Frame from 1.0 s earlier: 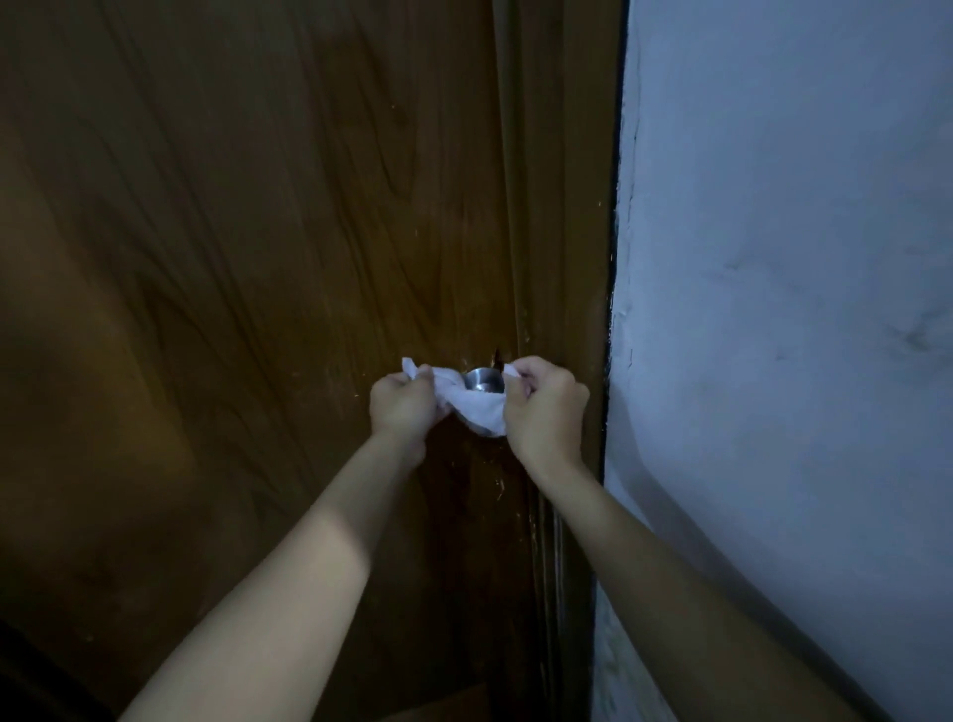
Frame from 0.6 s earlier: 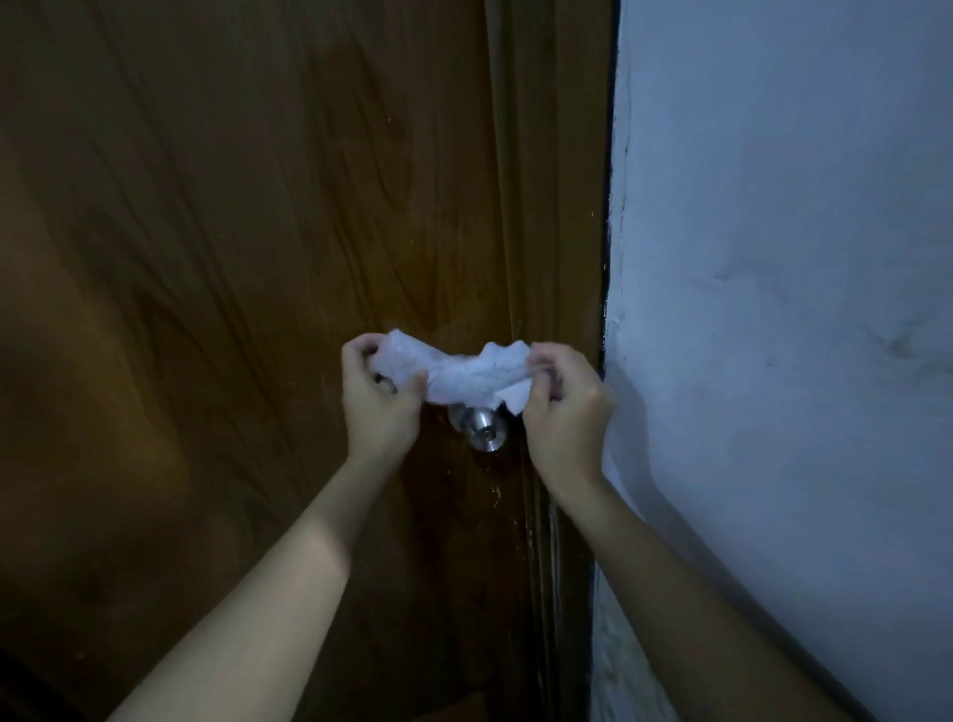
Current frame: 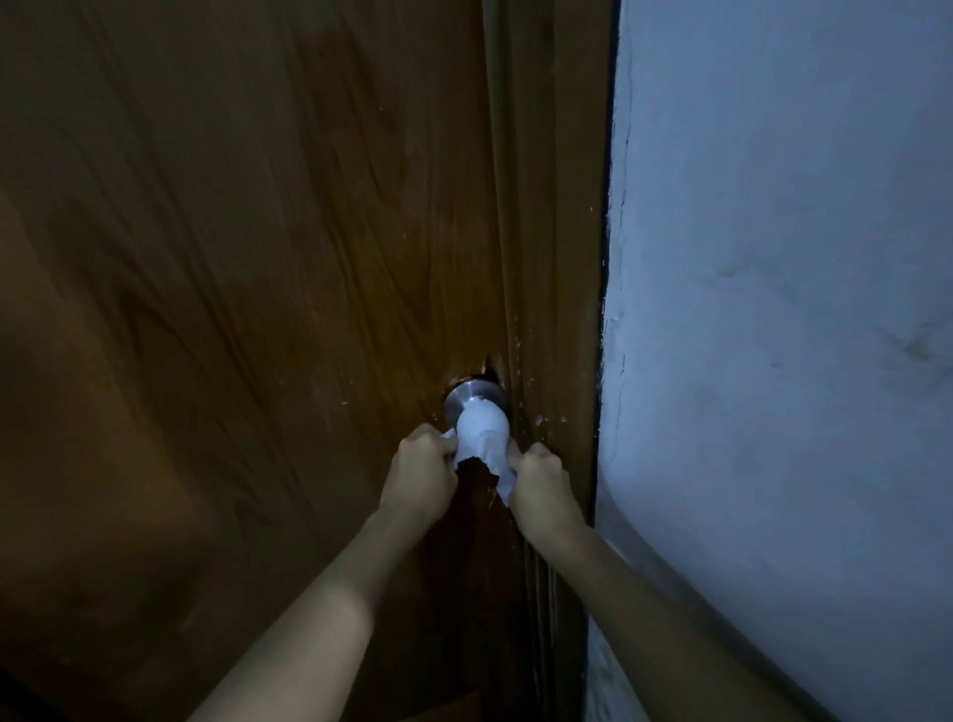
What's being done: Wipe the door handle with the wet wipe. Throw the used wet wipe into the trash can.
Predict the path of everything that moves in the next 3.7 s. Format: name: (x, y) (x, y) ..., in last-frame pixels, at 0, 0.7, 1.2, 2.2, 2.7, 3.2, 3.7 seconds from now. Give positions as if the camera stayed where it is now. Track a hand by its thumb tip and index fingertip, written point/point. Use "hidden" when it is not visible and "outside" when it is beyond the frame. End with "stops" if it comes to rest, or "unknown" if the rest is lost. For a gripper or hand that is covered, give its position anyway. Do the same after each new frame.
white wet wipe: (482, 435) (475, 538) (458, 379) (465, 465) (442, 492) (424, 585) outside
left hand: (448, 447)/(457, 446) (419, 511)/(425, 514) (396, 389)/(404, 382) (390, 440)/(398, 441) (445, 488)/(452, 458) (416, 564)/(415, 513) outside
right hand: (512, 466)/(513, 452) (543, 524)/(551, 513) (509, 412)/(504, 375) (530, 498)/(517, 470) (463, 486)/(462, 471) (442, 568)/(441, 524) outside

